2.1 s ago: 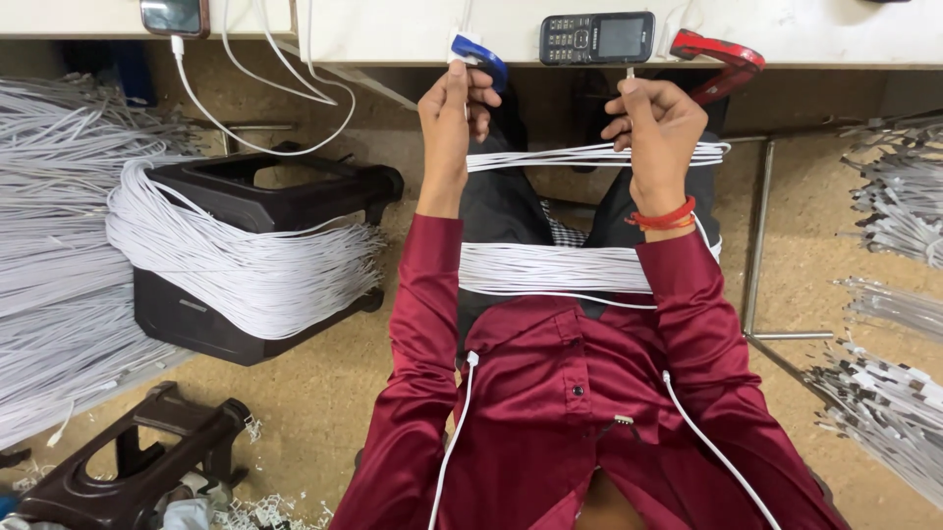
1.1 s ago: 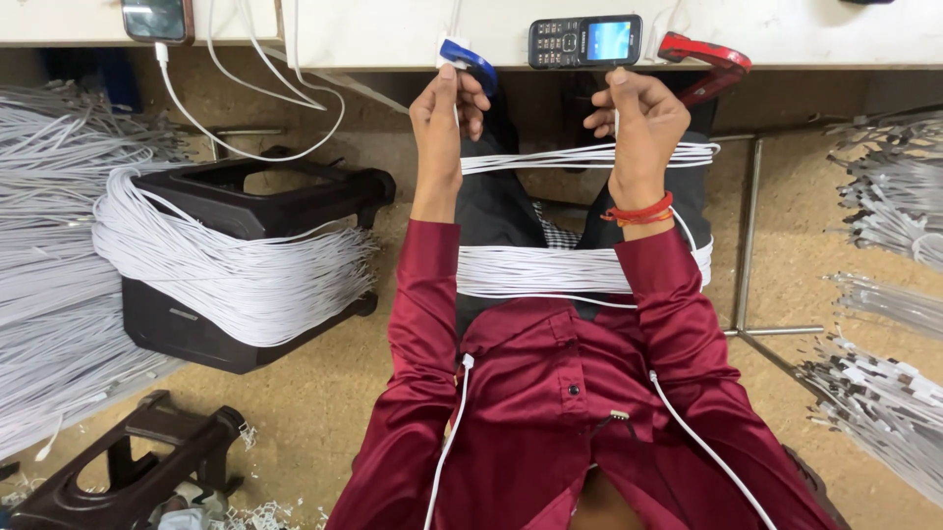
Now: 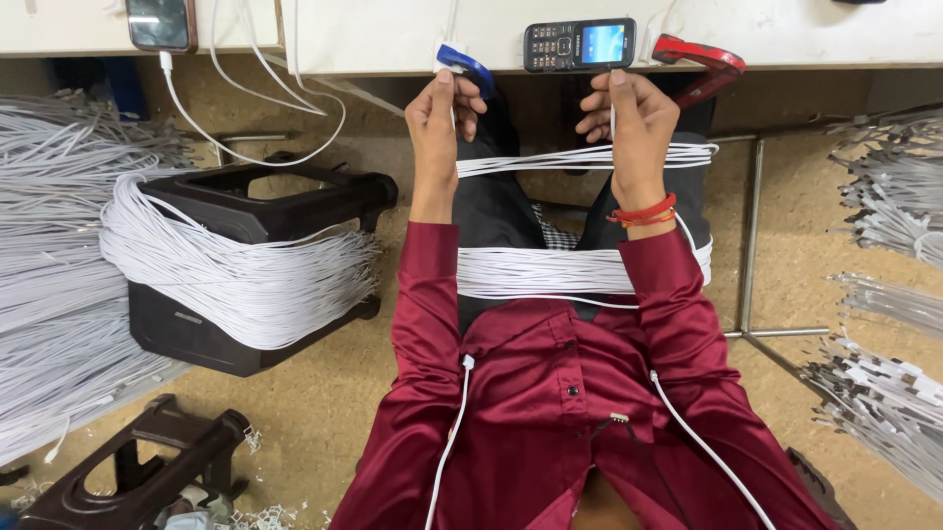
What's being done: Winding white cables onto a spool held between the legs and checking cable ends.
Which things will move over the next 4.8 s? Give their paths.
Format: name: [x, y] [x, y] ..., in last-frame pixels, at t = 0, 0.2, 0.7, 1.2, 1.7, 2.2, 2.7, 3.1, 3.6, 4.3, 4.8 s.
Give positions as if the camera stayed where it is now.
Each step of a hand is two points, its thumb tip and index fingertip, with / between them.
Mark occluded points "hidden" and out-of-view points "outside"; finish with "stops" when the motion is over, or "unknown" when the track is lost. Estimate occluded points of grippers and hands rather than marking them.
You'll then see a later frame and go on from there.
white USB cable: [569, 299] [569, 299] [615, 300] [592, 156] [575, 158] hidden hidden hidden hidden hidden hidden
white USB cable: hidden hidden hidden hidden hidden [561, 246] [555, 266] [573, 252] [563, 277] [574, 319] [570, 314]
left hand: [442, 73]/[474, 93] [440, 74]/[473, 93] [348, 107]/[381, 120] [202, 232]/[219, 206] [395, 210]/[397, 213] [516, 222]/[527, 223] [414, 260]/[435, 260] [329, 283]/[354, 286] [216, 338]/[244, 331] [444, 119]/[463, 118] [454, 103]/[468, 103]
right hand: [618, 73]/[595, 85] [608, 89]/[587, 100] [862, 103]/[829, 110] outside [672, 211]/[673, 209] [572, 249]/[580, 245] [589, 271]/[606, 264] [793, 229]/[793, 220] [898, 230]/[892, 226] [774, 166]/[762, 156] [684, 156]/[667, 163]

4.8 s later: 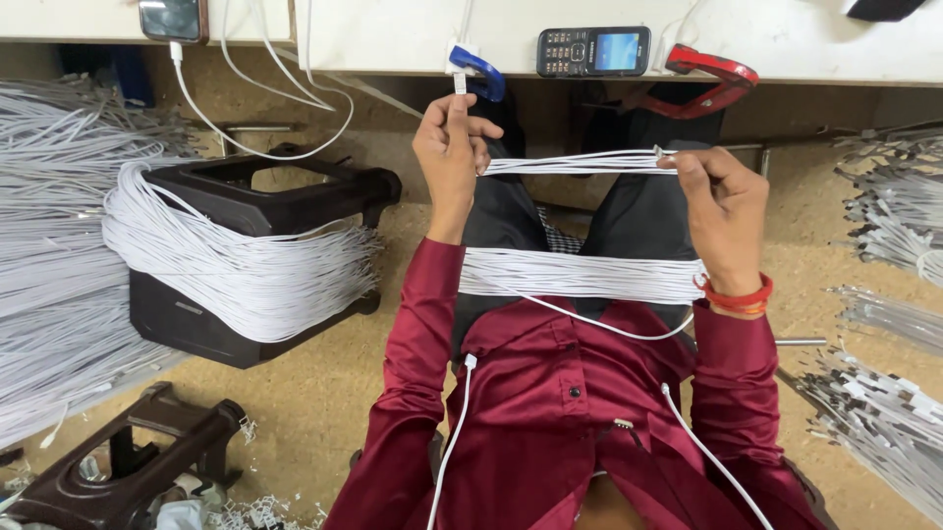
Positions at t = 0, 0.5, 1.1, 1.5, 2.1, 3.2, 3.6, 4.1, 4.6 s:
left hand: [458, 101]/[472, 101] [456, 99]/[470, 102] [468, 89]/[460, 89] [458, 92]/[463, 92] [451, 78]/[480, 92] stops
right hand: [685, 159]/[669, 166] [654, 167]/[643, 173] [646, 171]/[634, 179] [647, 167]/[629, 176] [640, 167]/[623, 166] [635, 87]/[615, 95] [636, 83]/[613, 90] stops

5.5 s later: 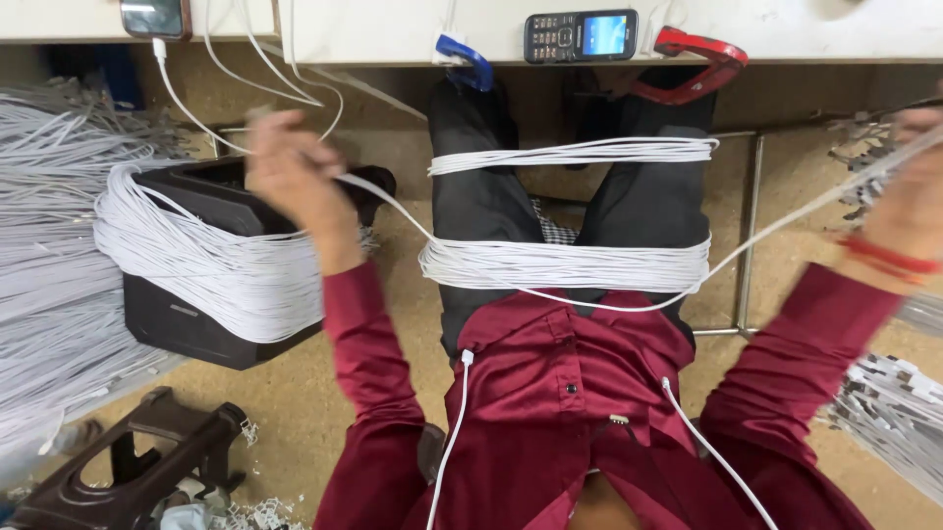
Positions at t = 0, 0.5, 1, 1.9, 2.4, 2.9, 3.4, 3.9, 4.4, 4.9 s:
white USB cable: [604, 308] [588, 148] [572, 155] hidden hidden hidden hidden hidden hidden hidden
white USB cable: hidden hidden hidden [561, 256] [560, 263] [589, 258] [572, 237] [560, 231] [546, 180] [537, 189]
left hand: [272, 124]/[300, 120] [236, 236]/[258, 219] [388, 201]/[397, 205] [516, 241]/[529, 240] [448, 261]/[468, 258] [389, 277]/[419, 275] [255, 284]/[280, 278] [254, 231]/[295, 236] [455, 112]/[471, 97] [454, 100]/[477, 104]
right hand: outside [926, 182]/[933, 192] [642, 219]/[640, 214] [575, 265]/[581, 260] [600, 264]/[616, 259] [780, 251]/[777, 247] [889, 221]/[884, 211] [874, 198]/[855, 193] [706, 164]/[691, 157] [648, 164]/[634, 160]

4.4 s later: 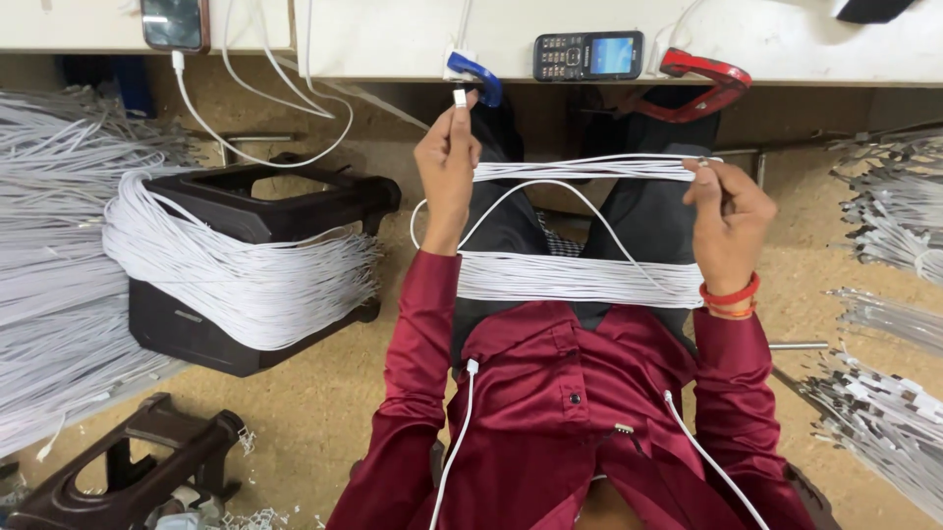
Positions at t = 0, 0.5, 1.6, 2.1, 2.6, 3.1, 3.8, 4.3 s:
white USB cable: [548, 181] [538, 189] [526, 258] [529, 262] [534, 265] stops
left hand: [461, 111]/[476, 97] [460, 100]/[482, 105] [465, 89]/[457, 93] [505, 119]/[494, 117] [552, 167]/[547, 149] [454, 100]/[466, 99] [451, 77]/[463, 95] [456, 81]/[468, 99]
right hand: [705, 170]/[690, 163] [648, 167]/[634, 164] [635, 156]/[617, 157] [578, 162]/[579, 147] [566, 150]/[559, 160] [601, 147]/[579, 161] [623, 128]/[603, 137] [627, 91]/[607, 102]

